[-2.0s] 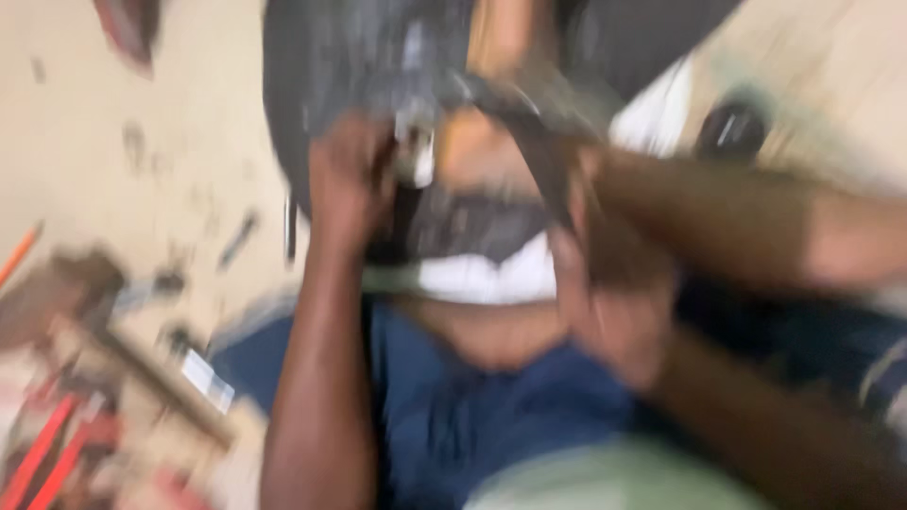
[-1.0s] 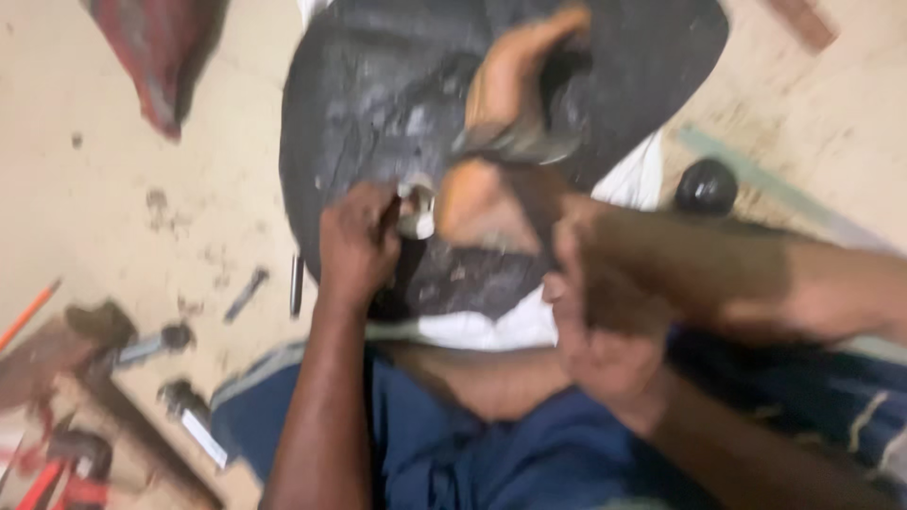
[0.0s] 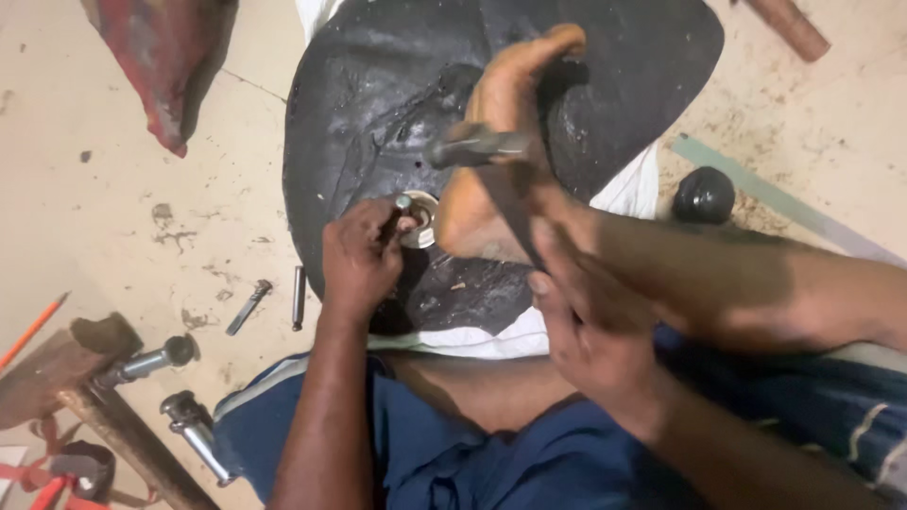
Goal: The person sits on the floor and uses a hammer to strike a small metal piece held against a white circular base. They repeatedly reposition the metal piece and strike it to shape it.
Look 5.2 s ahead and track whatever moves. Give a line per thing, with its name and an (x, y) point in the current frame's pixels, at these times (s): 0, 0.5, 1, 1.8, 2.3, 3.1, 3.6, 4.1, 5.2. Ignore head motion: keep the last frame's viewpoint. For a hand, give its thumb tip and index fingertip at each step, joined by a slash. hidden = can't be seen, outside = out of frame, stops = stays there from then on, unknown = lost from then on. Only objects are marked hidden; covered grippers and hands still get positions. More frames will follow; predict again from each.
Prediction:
small steel hammer with dark handle: (507, 203) (480, 219) (478, 294) (557, 225) (558, 223) (505, 240) (548, 205) (505, 221) (528, 222)
left hand: (397, 222)/(403, 206) (413, 223)/(403, 209) (385, 224)/(385, 193) (413, 212)/(432, 190) (381, 185)/(361, 180) (395, 219)/(411, 190) (402, 211)/(413, 192) (385, 220)/(408, 198) (391, 224)/(402, 203)
right hand: (533, 260)/(534, 216) (512, 262)/(503, 212) (528, 358)/(509, 304) (577, 303)/(573, 249) (574, 298)/(572, 306) (539, 301)/(533, 248) (550, 303)/(546, 268) (521, 267)/(528, 230) (537, 288)/(538, 241)

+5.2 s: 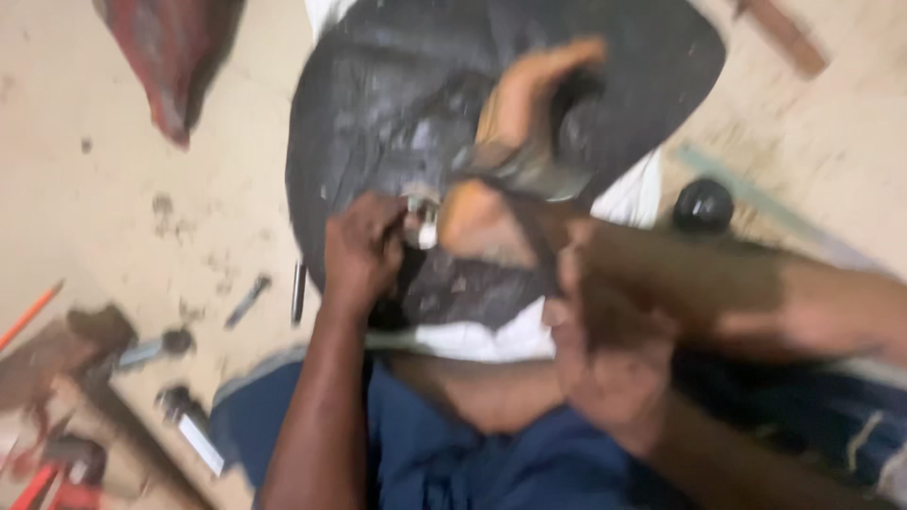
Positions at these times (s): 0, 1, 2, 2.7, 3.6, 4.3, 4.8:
small steel hammer with dark handle: (533, 227) (489, 210) (486, 216) (493, 246) (545, 219) (484, 221) (468, 233)
left hand: (394, 225)/(406, 205) (420, 219)/(406, 209) (400, 217)/(404, 212) (394, 234)/(412, 201) (396, 224)/(402, 202) (392, 222)/(400, 208) (400, 231)/(401, 218)
right hand: (539, 292)/(542, 246) (528, 276)/(522, 227) (526, 287)/(526, 237) (532, 310)/(530, 266) (550, 282)/(560, 239) (535, 264)/(525, 210) (516, 297)/(507, 249)

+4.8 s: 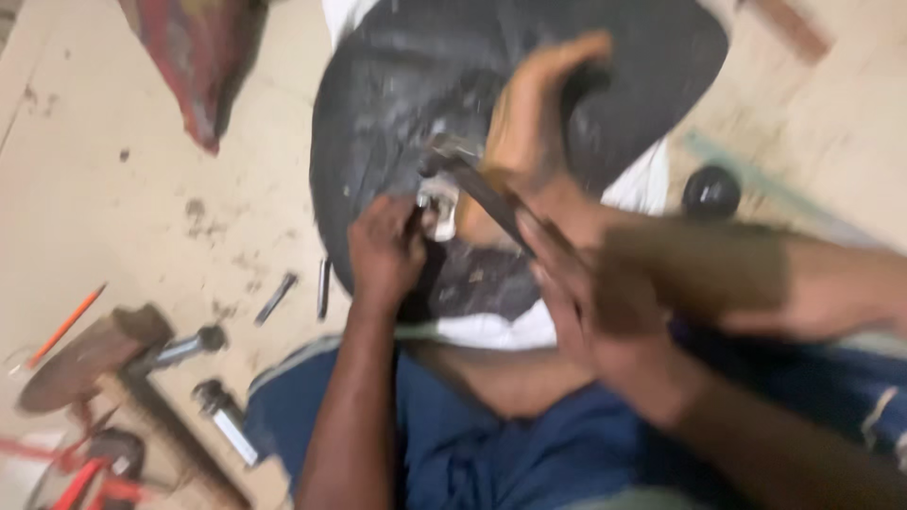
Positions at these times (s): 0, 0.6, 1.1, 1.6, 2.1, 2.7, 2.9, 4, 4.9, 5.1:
small steel hammer with dark handle: (490, 203) (494, 190) (497, 262) (509, 310) (509, 310) (509, 310) (509, 310) (516, 221) (538, 202) (508, 201)
slim steel punch: (422, 203) (427, 193) (345, 193) (328, 179) (328, 167) (384, 184) (380, 195) (443, 191) (436, 193) (433, 194)
small metal ring: hidden hidden hidden (438, 135) (439, 160) (441, 194) (442, 205) stops
left hand: (420, 214)/(421, 201) (426, 210)/(421, 196) (370, 190)/(365, 179) (353, 183)/(346, 179) (356, 177)/(342, 168) (397, 198)/(373, 183) (391, 198)/(380, 183) (423, 207)/(438, 181) (410, 216)/(427, 190) (415, 217)/(426, 195)
right hand: (535, 266)/(526, 218) (534, 253)/(524, 201) (542, 316)/(525, 267) (427, 197)/(415, 190) (457, 182)/(454, 164) (446, 177)/(464, 166) (498, 223)/(486, 206) (547, 287)/(532, 255) (558, 267)/(562, 221) (545, 264)/(541, 221)

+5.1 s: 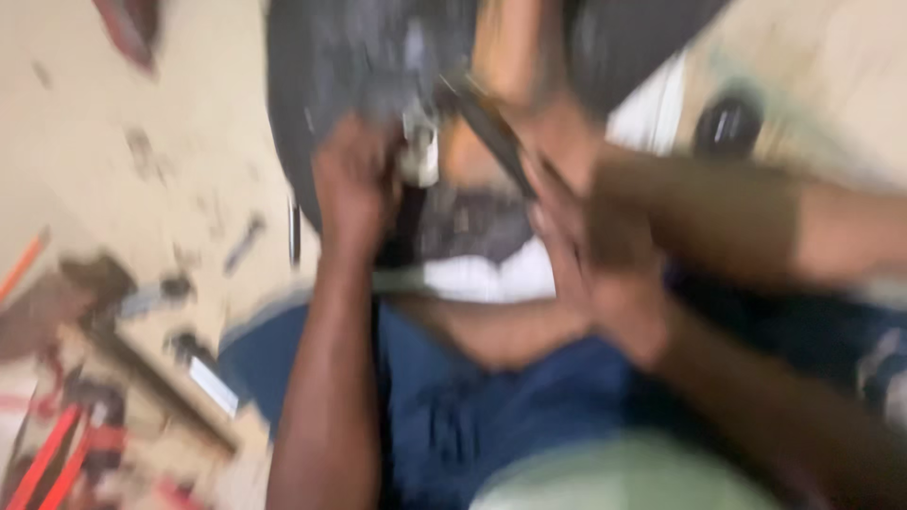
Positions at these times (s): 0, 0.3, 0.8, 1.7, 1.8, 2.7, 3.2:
small steel hammer with dark handle: (496, 139) (527, 125) (530, 132) (475, 150) (512, 129) (509, 137) (552, 143)
slim steel punch: (411, 127) (412, 125) (406, 126) (403, 137) (406, 127) (366, 127) (408, 129)
left hand: (391, 154)/(403, 128) (387, 149)/(403, 119) (382, 155)/(396, 121) (393, 159)/(396, 140) (399, 150)/(397, 133) (382, 137)/(374, 131) (389, 147)/(405, 119)
right hand: (537, 212)/(535, 163) (555, 205)/(563, 145) (531, 172)/(523, 116) (533, 223)/(531, 183) (550, 208)/(553, 157) (546, 211)/(546, 160) (573, 217)/(578, 193)

